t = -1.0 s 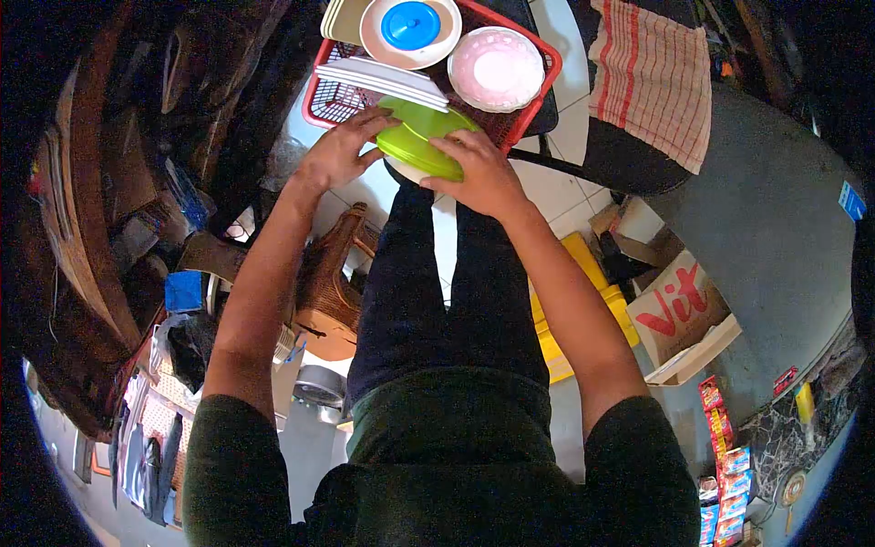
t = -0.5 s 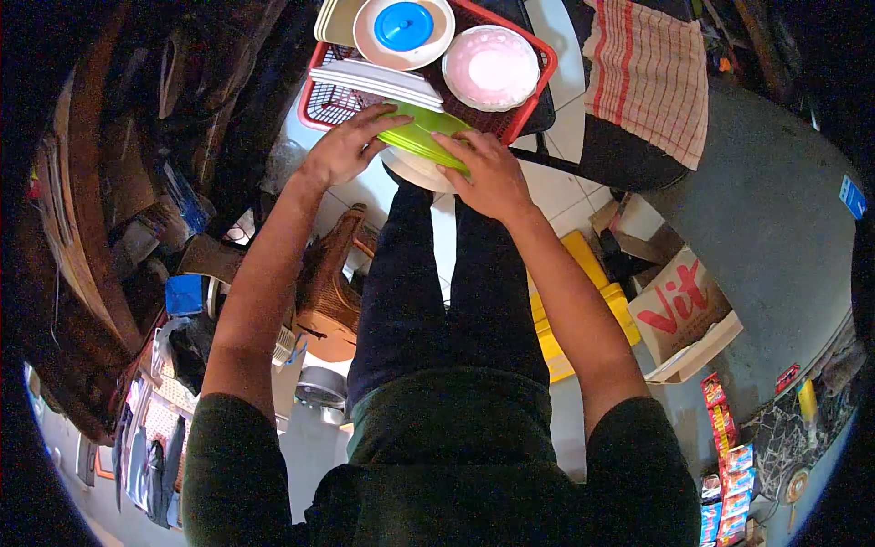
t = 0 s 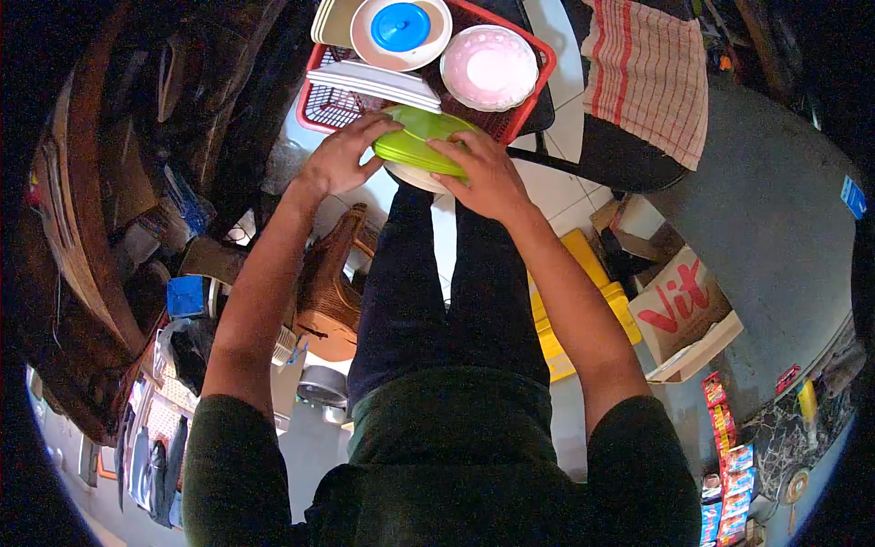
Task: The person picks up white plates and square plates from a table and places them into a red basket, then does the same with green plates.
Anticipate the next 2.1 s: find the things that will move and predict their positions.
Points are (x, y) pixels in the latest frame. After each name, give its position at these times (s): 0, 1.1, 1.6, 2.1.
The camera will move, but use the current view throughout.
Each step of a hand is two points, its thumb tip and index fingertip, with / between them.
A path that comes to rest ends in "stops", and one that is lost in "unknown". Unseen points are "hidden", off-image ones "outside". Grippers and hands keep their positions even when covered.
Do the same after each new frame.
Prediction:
left hand: (380, 156)/(399, 126) (393, 164)/(408, 121) (402, 150)/(411, 109) (419, 146)/(402, 103)
right hand: (438, 177)/(433, 141) (436, 174)/(433, 140) (441, 170)/(445, 125) (453, 153)/(453, 119)

